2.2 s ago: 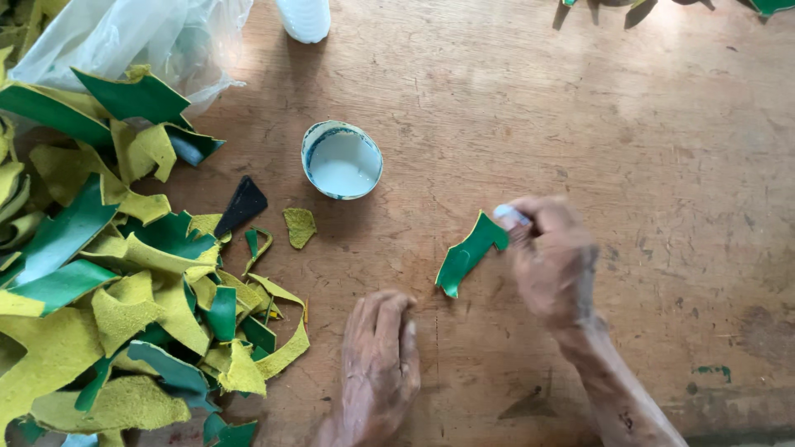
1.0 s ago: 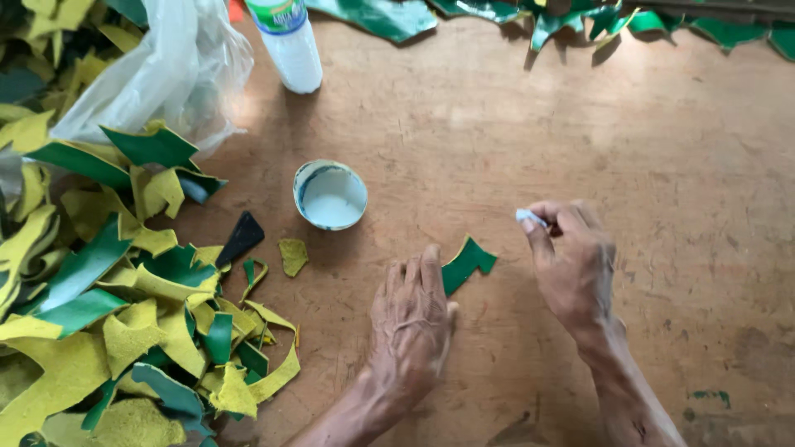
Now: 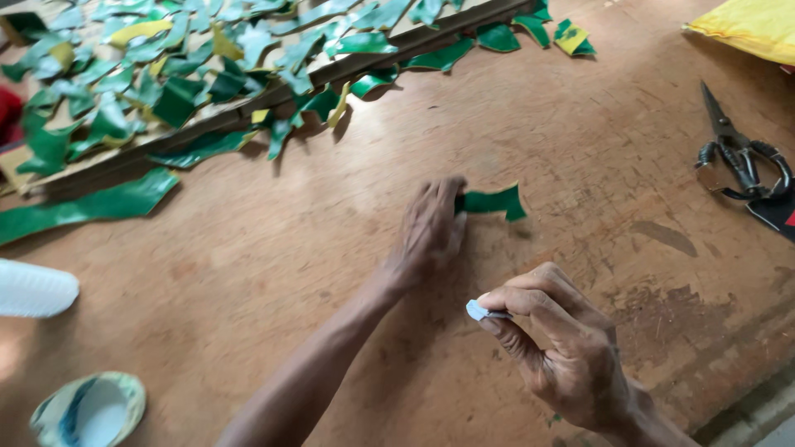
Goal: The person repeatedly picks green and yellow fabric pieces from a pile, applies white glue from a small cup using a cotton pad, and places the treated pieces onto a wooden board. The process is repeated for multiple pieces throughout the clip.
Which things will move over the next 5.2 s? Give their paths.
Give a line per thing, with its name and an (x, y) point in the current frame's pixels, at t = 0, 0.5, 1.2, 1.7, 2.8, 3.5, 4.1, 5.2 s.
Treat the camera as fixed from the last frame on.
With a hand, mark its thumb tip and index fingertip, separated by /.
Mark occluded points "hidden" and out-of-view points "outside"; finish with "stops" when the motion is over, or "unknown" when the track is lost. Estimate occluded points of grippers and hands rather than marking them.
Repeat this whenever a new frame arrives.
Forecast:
small folded white cotton pad: (482, 310) (495, 273) (502, 211) (494, 205) outside outside outside outside
small notched green fabric strip: (492, 201) (497, 132) (523, 71) (519, 61) hidden hidden hidden hidden
left hand: (458, 216)/(462, 183) (506, 197)/(485, 154) (536, 94)/(512, 67) (535, 112)/(522, 87) outside/(329, 427) outside outside (291, 348)/(267, 302)
right hand: (483, 315)/(487, 301) (497, 278)/(507, 261) (505, 224)/(510, 196) (495, 213)/(502, 190) outside outside outside outside

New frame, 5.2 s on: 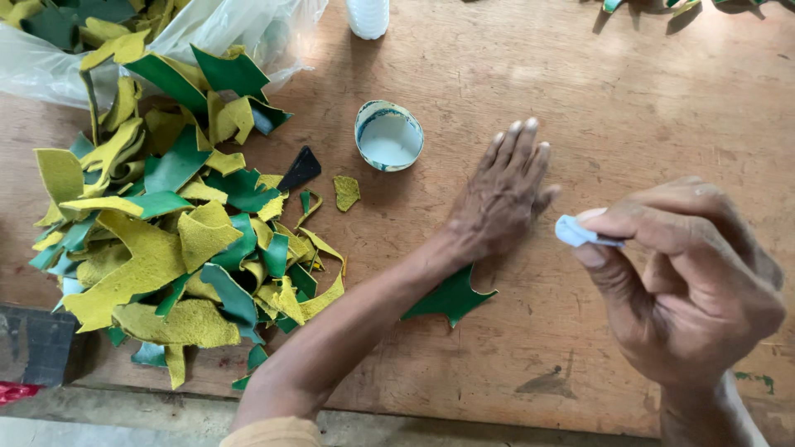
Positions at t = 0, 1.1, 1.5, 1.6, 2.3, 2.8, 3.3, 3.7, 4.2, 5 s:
small folded white cotton pad: (579, 232) (384, 135) (382, 134) (380, 131) (461, 219) (447, 245) (461, 190) (438, 260) (467, 281) (407, 284)
pronged green fabric piece: (451, 297) (441, 260) (438, 253) (438, 250) (439, 239) (442, 220) (447, 234) (446, 225) (450, 237) (451, 239)
left hand: (556, 189)/(548, 143) (422, 304)/(440, 271) (417, 298)/(439, 261) (417, 297)/(438, 261) (411, 293)/(432, 257) (408, 296)/(432, 252) (413, 294)/(431, 271) (403, 292)/(428, 272) (400, 293)/(424, 270) (371, 268)/(387, 242)
right hand: (581, 239)/(601, 219) (385, 142)/(380, 133) (386, 135)/(378, 129) (387, 133)/(381, 127) (471, 231)/(466, 214) (459, 226)/(455, 211) (455, 216)/(455, 203) (460, 247)/(456, 234) (477, 267)/(480, 257) (425, 285)/(423, 271)

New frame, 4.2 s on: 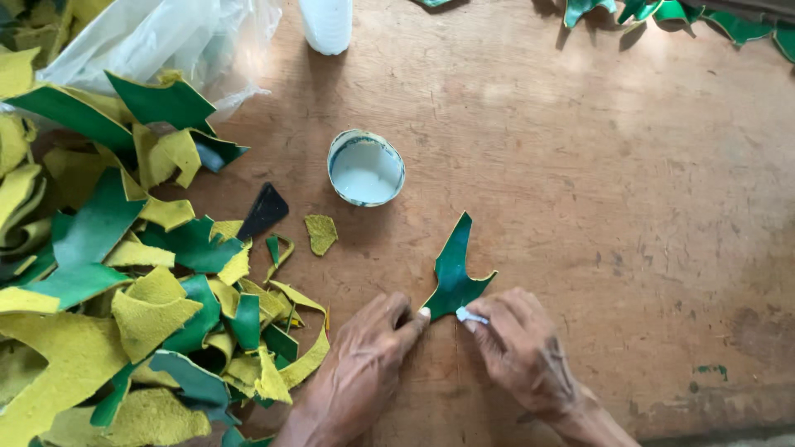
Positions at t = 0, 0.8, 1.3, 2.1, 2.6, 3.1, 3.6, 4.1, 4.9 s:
small folded white cotton pad: (470, 315) (409, 330) (436, 303) (445, 260) (479, 279) (452, 208) (520, 305) (714, 242) outside
pronged green fabric piece: (453, 276) (452, 275) (444, 270) (440, 277) (449, 274) (452, 273) (462, 269) (648, 202) (766, 131)
left hand: (401, 340)/(424, 310) (366, 317)/(382, 286) (417, 334)/(407, 296) (417, 329)/(405, 310) (423, 331)/(410, 312) (423, 331)/(410, 314) (432, 320)/(427, 280) (599, 229)/(601, 214) (730, 181)/(738, 118)
right hand: (477, 299)/(480, 289) (428, 329)/(426, 314) (449, 306)/(447, 291) (451, 276)/(447, 263) (476, 286)/(480, 272) (451, 210)/(457, 203) (519, 312)/(527, 302) (705, 249)/(727, 238) outside

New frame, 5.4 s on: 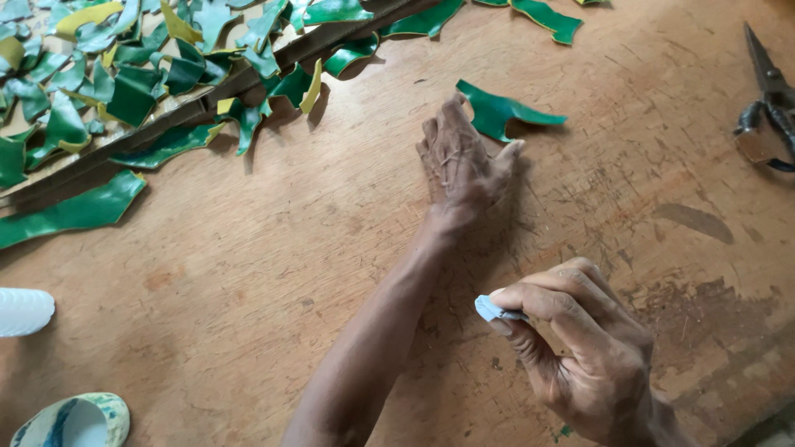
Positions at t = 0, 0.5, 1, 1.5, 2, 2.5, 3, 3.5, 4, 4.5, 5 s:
small folded white cotton pad: (493, 308) (496, 304) (469, 326) outside outside outside outside outside outside outside outside
pronged green fabric piece: (499, 113) (488, 26) (502, 36) hidden hidden hidden hidden hidden hidden hidden hidden
left hand: (518, 149)/(460, 98) (502, 53)/(444, 12) (484, 108)/(450, 66) (462, 368)/(461, 317) outside outside outside outside/(294, 388) outside outside outside
right hand: (491, 312)/(504, 296) (496, 302)/(508, 285) (461, 325)/(472, 308) outside outside outside outside outside outside outside outside

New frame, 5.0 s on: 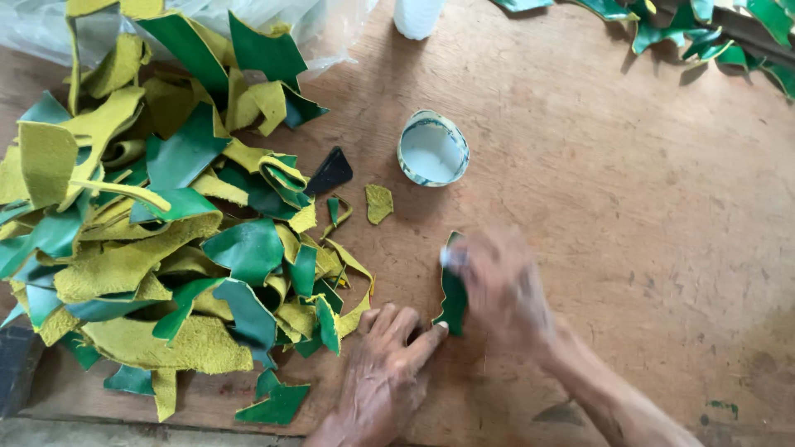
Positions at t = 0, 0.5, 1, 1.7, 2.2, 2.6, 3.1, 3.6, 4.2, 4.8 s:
small folded white cotton pad: (452, 257) (484, 287) (480, 275) (455, 297) (463, 280) (466, 308) (458, 336) (477, 196) (488, 272) (499, 278)
V-shaped green fabric piece: (453, 283) (465, 268) (465, 260) stops
left hand: (419, 360)/(442, 326) (422, 355)/(442, 326) (431, 344)/(438, 325) (434, 329)/(425, 301) (404, 319)/(406, 293) (406, 320)/(409, 291) (413, 319)/(415, 294) (417, 328)/(416, 310) (409, 324)/(416, 307) (435, 335)/(432, 301)
right hand: (458, 268)/(451, 259) (494, 274)/(475, 268) (521, 287)/(494, 280) (460, 288)/(456, 275) (467, 303)/(463, 294) (477, 312)/(472, 300) (464, 335)/(458, 319) (475, 219)/(481, 212) (482, 280)/(485, 269) (506, 282)/(509, 267)

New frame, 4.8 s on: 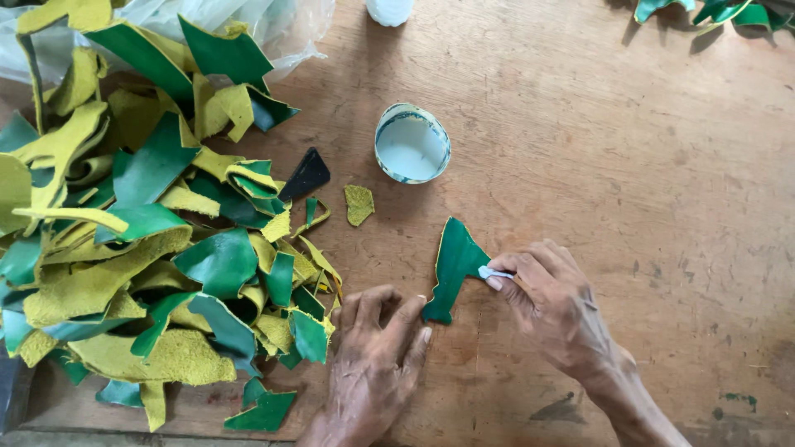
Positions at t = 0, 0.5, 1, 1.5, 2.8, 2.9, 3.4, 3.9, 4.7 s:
small folded white cotton pad: (492, 273) (516, 269) (459, 227) (474, 232) (484, 217) (521, 169) (524, 216) (559, 257) (722, 283)
V-shaped green fabric piece: (456, 258) (461, 256) (452, 266) (452, 262) (456, 257) (457, 252) (461, 255) (461, 255) (635, 208)
left hand: (425, 334)/(420, 299) (424, 329)/(419, 299) (410, 320)/(409, 299) (423, 330)/(418, 304) (424, 328)/(419, 304) (423, 329)/(418, 303) (432, 338)/(429, 314) (530, 419)/(530, 350) (609, 247)/(629, 178)
right hand: (499, 277)/(503, 262) (511, 272)/(514, 260) (459, 225)/(466, 215) (468, 244)/(477, 235) (490, 224)/(489, 213) (502, 192)/(508, 185) (523, 219)/(532, 210) (558, 255)/(567, 247) (717, 285)/(731, 279)

